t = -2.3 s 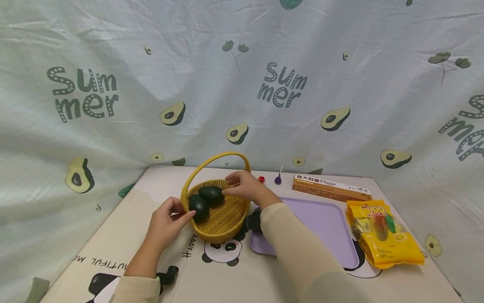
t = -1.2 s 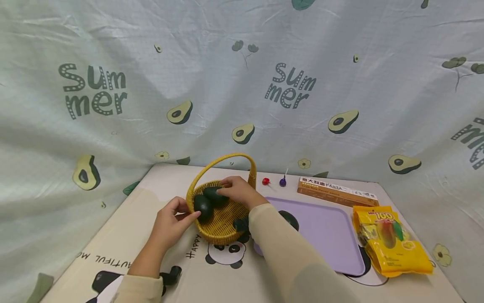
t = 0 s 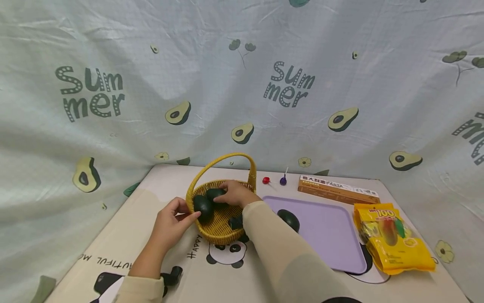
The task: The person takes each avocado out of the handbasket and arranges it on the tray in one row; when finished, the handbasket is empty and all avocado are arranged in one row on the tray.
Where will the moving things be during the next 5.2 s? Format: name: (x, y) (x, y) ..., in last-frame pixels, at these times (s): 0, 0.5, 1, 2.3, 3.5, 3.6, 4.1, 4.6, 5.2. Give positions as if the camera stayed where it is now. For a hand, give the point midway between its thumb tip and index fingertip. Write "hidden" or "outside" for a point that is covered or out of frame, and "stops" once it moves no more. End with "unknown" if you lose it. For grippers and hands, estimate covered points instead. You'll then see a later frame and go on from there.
dark green avocado: (217, 198) (220, 193) (223, 187) (237, 182) (243, 186) (244, 186) (250, 186) (257, 185) (264, 185)
right hand: (213, 194) (213, 190) (212, 186) (226, 182) (232, 184) (234, 184) (238, 186) (246, 183) (255, 183)

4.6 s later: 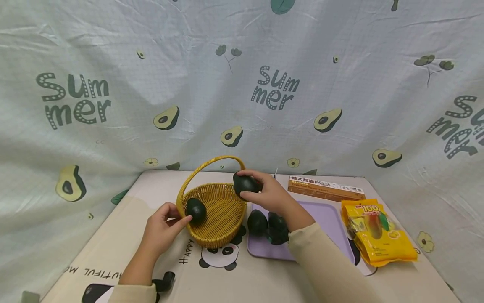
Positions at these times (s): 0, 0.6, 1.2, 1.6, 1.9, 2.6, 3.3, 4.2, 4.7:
dark green avocado: (247, 186) (253, 186) (265, 190) (272, 192) (280, 194) (295, 205) (300, 217) (299, 225) (300, 225)
right hand: (235, 184) (245, 184) (256, 191) (264, 193) (273, 192) (287, 202) (293, 213) (292, 221) (293, 219)

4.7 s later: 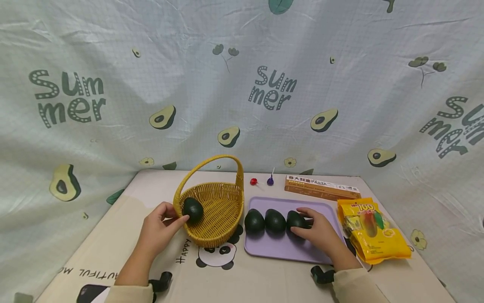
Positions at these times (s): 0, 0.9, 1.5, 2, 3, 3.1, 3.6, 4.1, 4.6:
right hand: (290, 218) (286, 209) (273, 201) (260, 196) (229, 190) (226, 189) (217, 189) (207, 190) (203, 193)

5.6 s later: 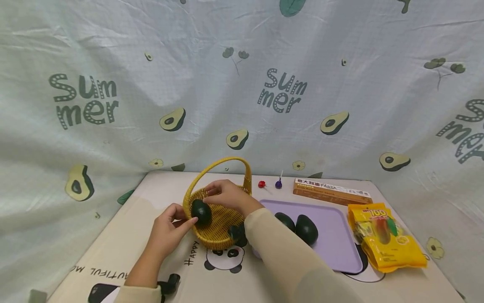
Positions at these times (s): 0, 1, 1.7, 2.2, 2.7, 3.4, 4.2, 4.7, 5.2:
dark green avocado: (201, 213) (201, 214) (201, 213) (208, 204) (214, 201) (221, 199) (236, 196) (251, 196) (270, 198)
right hand: (200, 195) (191, 208) (190, 210) (196, 200) (201, 199) (210, 196) (224, 196) (241, 197) (261, 197)

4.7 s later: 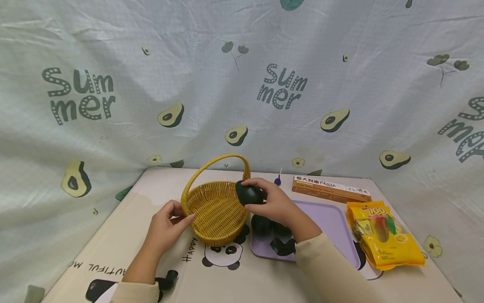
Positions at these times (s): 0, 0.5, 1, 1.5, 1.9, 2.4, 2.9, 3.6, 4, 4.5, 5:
dark green avocado: (250, 194) (269, 196) (282, 200) (296, 204) (307, 206) (319, 211) (325, 216) (327, 225) (326, 228) stops
right hand: (240, 195) (260, 195) (274, 198) (289, 201) (300, 203) (311, 206) (318, 212) (321, 220) (320, 223) stops

